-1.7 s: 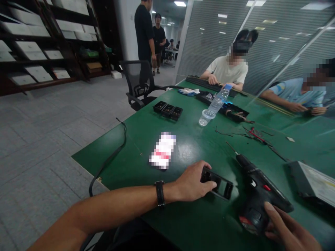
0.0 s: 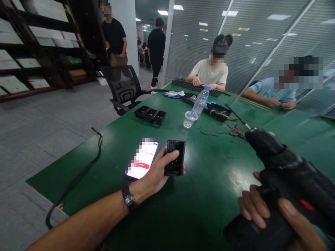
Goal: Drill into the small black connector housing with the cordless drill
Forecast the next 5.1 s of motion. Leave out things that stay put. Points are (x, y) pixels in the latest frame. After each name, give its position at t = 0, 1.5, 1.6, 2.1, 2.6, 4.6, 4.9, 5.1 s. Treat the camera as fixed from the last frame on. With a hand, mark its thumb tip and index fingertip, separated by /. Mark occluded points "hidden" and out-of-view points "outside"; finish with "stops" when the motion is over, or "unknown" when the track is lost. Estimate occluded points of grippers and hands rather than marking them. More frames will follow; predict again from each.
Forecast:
small black connector housing: (174, 158) (183, 157) (179, 153) (165, 148) (162, 145) (168, 148) stops
black and red cordless drill: (293, 187) (258, 200) (259, 200) (250, 208) hidden (236, 215) (240, 214) (241, 214)
left hand: (179, 152)/(179, 151) (181, 154)/(180, 152) (176, 148)/(177, 146) (161, 133)/(171, 140) (155, 126)/(168, 138) (162, 129)/(174, 137) (159, 129)/(172, 136) (161, 133)/(168, 135)
right hand: (273, 199)/(262, 190) (239, 198)/(222, 180) (240, 200)/(221, 182) (227, 208)/(212, 199) unknown

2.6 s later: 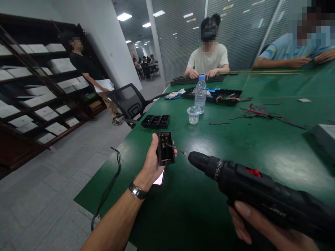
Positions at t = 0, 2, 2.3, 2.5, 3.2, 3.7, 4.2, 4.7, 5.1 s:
small black connector housing: (166, 148) (170, 149) (169, 150) (169, 151) (174, 150) (175, 153) (177, 151) (178, 150) (179, 147)
black and red cordless drill: hidden (253, 207) (251, 205) (251, 205) (252, 205) (253, 201) (250, 195) (260, 193) (263, 194)
left hand: (154, 132)/(171, 140) (159, 133)/(175, 137) (156, 134)/(173, 137) (157, 138)/(169, 136) (178, 145)/(174, 137) (169, 138)/(179, 148) (173, 136)/(180, 146) (180, 143)/(177, 140) (186, 151)/(181, 140)

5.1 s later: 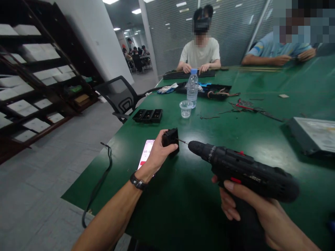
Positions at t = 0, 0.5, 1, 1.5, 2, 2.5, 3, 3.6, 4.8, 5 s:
small black connector housing: (171, 140) (173, 140) (178, 138) (181, 137) stops
black and red cordless drill: (244, 177) (246, 185) (245, 173) (248, 169) (252, 171) (254, 177) stops
left hand: (178, 144)/(173, 134) (180, 142)/(175, 137) (185, 139)/(181, 135) (187, 141)/(183, 139) stops
right hand: (223, 180)/(215, 183) (219, 186)/(214, 187) (224, 180)/(221, 178) (235, 179)/(226, 175) (235, 178)/(231, 181) (233, 182)/(228, 184) (232, 184)/(229, 187) (232, 184)/(229, 186) stops

